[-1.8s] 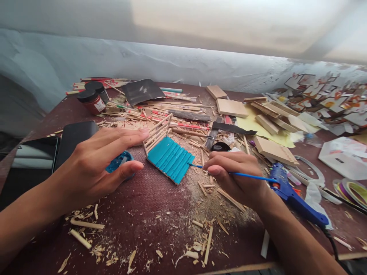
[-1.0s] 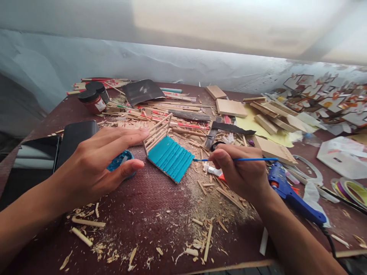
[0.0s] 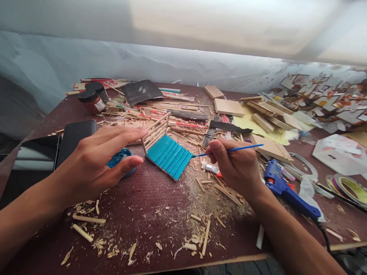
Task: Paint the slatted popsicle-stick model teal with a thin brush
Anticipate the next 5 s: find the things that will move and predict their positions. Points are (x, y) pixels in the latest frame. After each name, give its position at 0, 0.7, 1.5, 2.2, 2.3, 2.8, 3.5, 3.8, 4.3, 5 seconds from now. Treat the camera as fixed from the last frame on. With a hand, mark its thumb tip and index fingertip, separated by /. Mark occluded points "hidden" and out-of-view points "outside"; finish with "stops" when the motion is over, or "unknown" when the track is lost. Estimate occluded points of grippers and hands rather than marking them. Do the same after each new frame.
thin blue paintbrush: (228, 150) (228, 152) (210, 166) (211, 152) (215, 148) (206, 150) (216, 146) (227, 145) (229, 143) (224, 146)
right hand: (209, 141)/(209, 160) (211, 141)/(209, 161) (195, 162)/(189, 175) (200, 144)/(195, 157) (202, 141)/(196, 152) (194, 148)/(185, 147) (202, 140)/(193, 144) (218, 132)/(206, 153) (219, 129)/(209, 149) (217, 130)/(209, 154)

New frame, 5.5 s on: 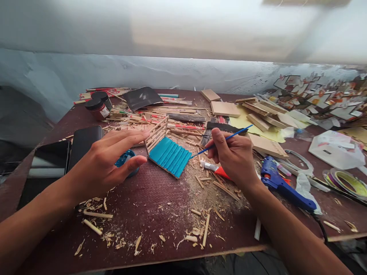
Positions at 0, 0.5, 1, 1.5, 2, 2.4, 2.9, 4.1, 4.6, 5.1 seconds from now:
thin blue paintbrush: (221, 141) (223, 140) (223, 141) (216, 149) (216, 148) (214, 155) (223, 148) (221, 143) (238, 143) (267, 139)
left hand: (146, 160)/(153, 136) (145, 160)/(154, 136) (147, 160)/(152, 136) (146, 160)/(151, 137) (145, 159)/(151, 136) (146, 160)/(152, 136) (146, 160)/(153, 137) (147, 160)/(153, 142) (161, 131)/(161, 120) (173, 124)/(173, 117)
right hand: (211, 127)/(206, 150) (212, 126)/(207, 146) (211, 128)/(207, 149) (203, 138)/(201, 161) (203, 136)/(202, 159) (199, 148)/(200, 169) (209, 137)/(203, 156) (212, 133)/(211, 152) (227, 129)/(218, 152) (263, 120)/(232, 142)

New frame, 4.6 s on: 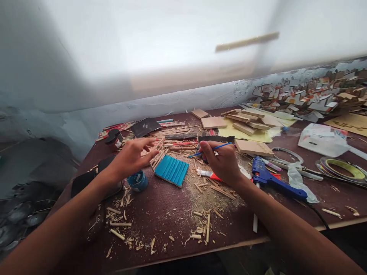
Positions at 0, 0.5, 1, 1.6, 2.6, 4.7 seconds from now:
teal slatted popsicle-stick model: (169, 166) (166, 163) (151, 135) (146, 141) (138, 132) hidden
thin blue paintbrush: (210, 150) (227, 144) (233, 144) (228, 146) (225, 152) (140, 160)
left hand: (159, 150)/(158, 143) (167, 144)/(168, 139) (134, 123)/(133, 120) (127, 132)/(124, 127) (120, 130)/(118, 129) unknown
right hand: (198, 142)/(202, 159) (217, 133)/(208, 150) (229, 130)/(212, 146) (221, 132)/(209, 147) (213, 141)/(204, 155) (126, 162)/(142, 172)

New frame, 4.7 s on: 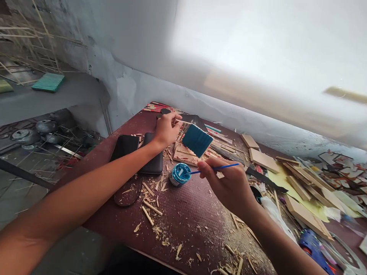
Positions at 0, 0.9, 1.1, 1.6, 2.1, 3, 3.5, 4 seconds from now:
teal slatted popsicle-stick model: hidden (194, 141) (192, 142) (203, 150) (220, 167) (223, 180) stops
thin blue paintbrush: (212, 170) (242, 163) (299, 155) (355, 147) (356, 149) (345, 167) (308, 160) (293, 159)
right hand: (197, 163)/(203, 180) (225, 156)/(222, 174) (283, 139)/(262, 156) (339, 128)/(305, 145) (337, 126)/(301, 147) (306, 158)/(285, 168) (291, 150)/(266, 162) (280, 151)/(257, 160)

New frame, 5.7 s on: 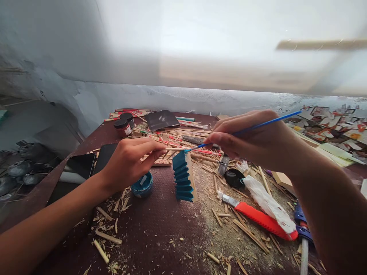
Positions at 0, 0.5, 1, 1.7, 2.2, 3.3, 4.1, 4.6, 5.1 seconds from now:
teal slatted popsicle-stick model: (182, 173) (183, 172) (183, 172) (183, 172) (183, 173) (185, 178) stops
thin blue paintbrush: (243, 131) (245, 141) (269, 132) (264, 137) (236, 132) (227, 137) (232, 134) stops
right hand: (205, 140)/(211, 151) (206, 156)/(221, 166) (212, 144)/(225, 156) (204, 150)/(223, 164) (208, 133)/(210, 149) (221, 128)/(217, 143) (226, 124)/(219, 141) (223, 128)/(217, 145) (217, 130)/(214, 144)

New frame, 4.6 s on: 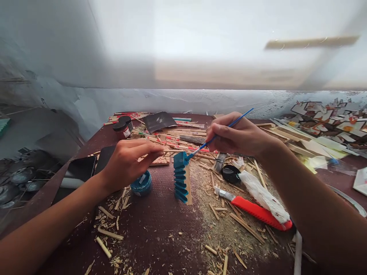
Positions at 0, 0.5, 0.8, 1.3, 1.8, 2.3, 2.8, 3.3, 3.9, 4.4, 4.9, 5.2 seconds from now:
thin blue paintbrush: (220, 134) (220, 132) (217, 134) (225, 132) (220, 137) (216, 139) (227, 134) (214, 142) (276, 116) (231, 197) (212, 196) (210, 194)
right hand: (212, 125)/(209, 141) (207, 127)/(206, 140) (205, 130)/(202, 144) (212, 127)/(206, 144) (211, 138)/(206, 150) (208, 141)/(201, 151) (223, 132)/(214, 144) (208, 144)/(202, 154) (231, 123)/(226, 126) (214, 187)/(196, 179) (206, 193)/(194, 187) (204, 192)/(192, 188)

